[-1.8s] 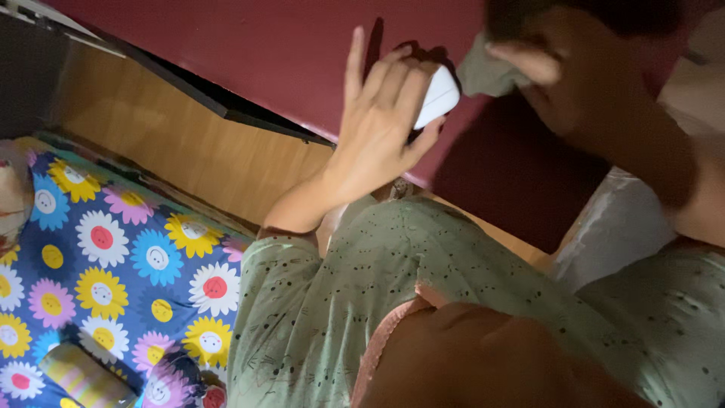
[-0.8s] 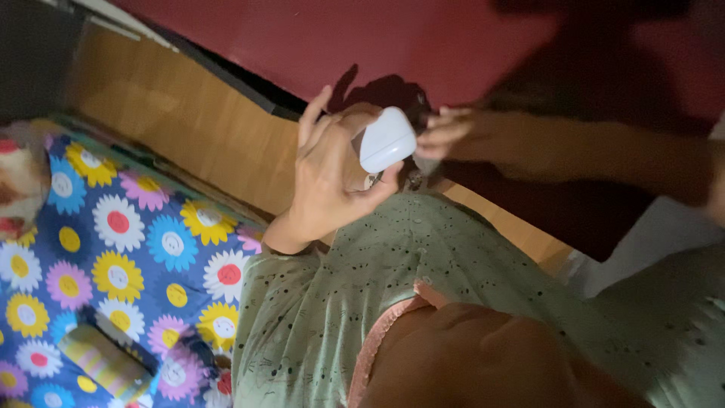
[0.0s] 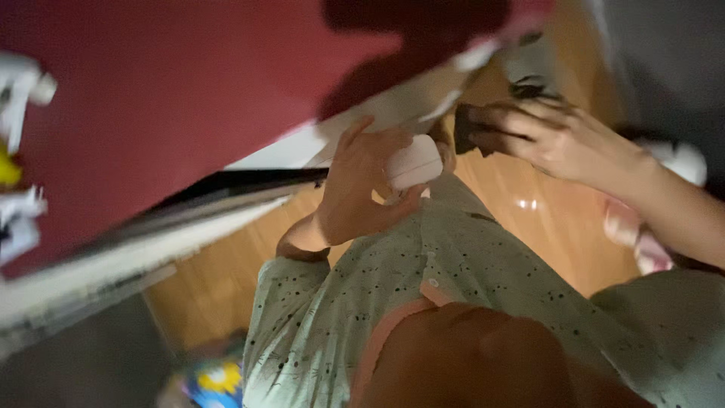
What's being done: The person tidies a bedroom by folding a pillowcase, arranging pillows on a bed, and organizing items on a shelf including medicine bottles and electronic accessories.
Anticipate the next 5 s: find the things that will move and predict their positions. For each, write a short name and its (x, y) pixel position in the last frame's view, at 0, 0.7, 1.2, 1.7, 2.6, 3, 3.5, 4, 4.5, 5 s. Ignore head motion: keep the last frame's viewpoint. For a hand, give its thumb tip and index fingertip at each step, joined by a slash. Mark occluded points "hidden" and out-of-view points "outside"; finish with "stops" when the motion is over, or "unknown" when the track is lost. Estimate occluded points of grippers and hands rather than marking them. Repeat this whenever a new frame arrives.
white earbud charging case: (415, 162) (677, 380) outside outside outside outside outside outside outside outside
gray-green cleaning cloth: (471, 128) (692, 405) outside outside outside outside outside outside outside outside
left hand: (419, 191)/(409, 140) (654, 380)/(706, 382) outside outside outside outside outside outside outside outside
right hand: (519, 139)/(498, 141) outside outside outside outside outside outside outside outside outside

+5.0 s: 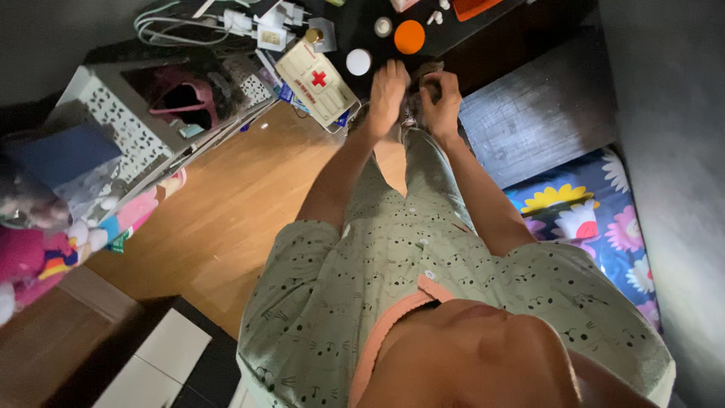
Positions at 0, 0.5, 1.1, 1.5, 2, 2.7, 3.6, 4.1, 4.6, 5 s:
white earbud charging case: (371, 95) (364, 108) (366, 95) (386, 87) (412, 69) (407, 48) (407, 52) (409, 47) stops
gray-green cleaning cloth: (425, 86) (387, 57) stops
white earbud: (435, 18) (435, 18) (435, 18) (435, 18) (435, 18) (442, 27) (417, 43) (424, 37) (413, 41) (400, 48)
left hand: (399, 81)/(398, 67) (372, 110)/(354, 98) (368, 99)/(355, 94) (386, 88)/(376, 78) (409, 78)/(401, 65) (409, 62)/(398, 51) (408, 64)/(400, 58) (410, 59)/(399, 48) (410, 64)/(403, 45) (403, 60)/(393, 44)
right hand: (423, 90)/(429, 79) (385, 70)/(380, 51) (392, 70)/(381, 49) (394, 83)/(391, 76) (439, 48)/(435, 37) (441, 30)/(446, 21) (423, 42)/(424, 37) (424, 38)/(426, 25) (419, 47)/(416, 28) (441, 28)/(438, 11)

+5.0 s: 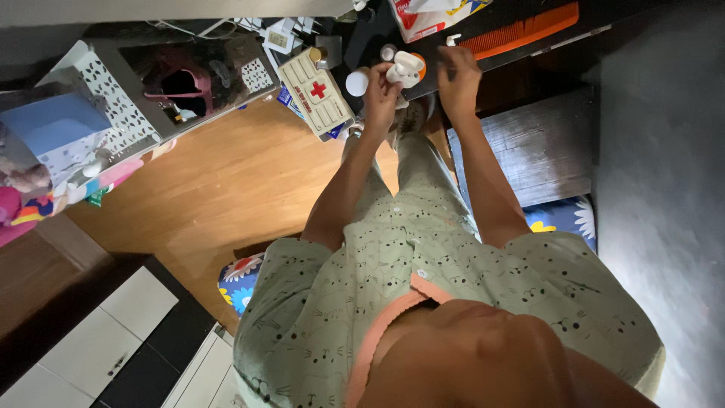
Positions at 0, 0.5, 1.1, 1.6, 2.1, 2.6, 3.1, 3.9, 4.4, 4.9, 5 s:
white earbud charging case: (404, 70) (402, 69) (401, 79) (392, 95) (388, 149) (352, 195) (431, 104) (437, 65) stops
white earbud: (452, 40) (435, 55) (413, 77) (398, 102) hidden hidden hidden hidden hidden hidden hidden
left hand: (401, 84)/(394, 67) (402, 82)/(392, 68) (396, 97)/(390, 84) (394, 107)/(383, 100) (387, 150)/(381, 138) (352, 190)/(351, 179) (407, 151)/(397, 123) (419, 118)/(401, 87) (314, 173)/(283, 153) (153, 194)/(116, 180) (127, 196)/(86, 184)
right hand: (440, 64)/(440, 48) (438, 53)/(438, 46) (419, 74)/(420, 72) (406, 92)/(411, 93) (405, 146)/(396, 136) (356, 205)/(358, 189) (431, 101)/(445, 96) (429, 100)/(438, 76) (321, 162)/(300, 147) (140, 187)/(110, 174) (117, 183)/(82, 172)

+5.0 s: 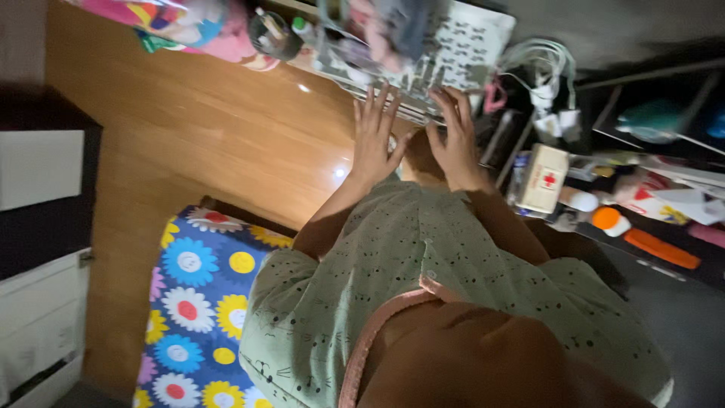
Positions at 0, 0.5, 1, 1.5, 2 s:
blue gift box with plush toys: (379, 32) (375, 23) (378, 26) (400, 42) (467, 181)
left hand: (410, 130)/(396, 92) (335, 46)/(314, 12) (331, 50)/(325, 10) (343, 60)/(343, 16) (416, 156)/(440, 133)
right hand: (429, 118)/(433, 91) (415, 51)/(437, 17) (423, 54)/(431, 20) (451, 79)/(462, 42) (485, 234)/(516, 218)

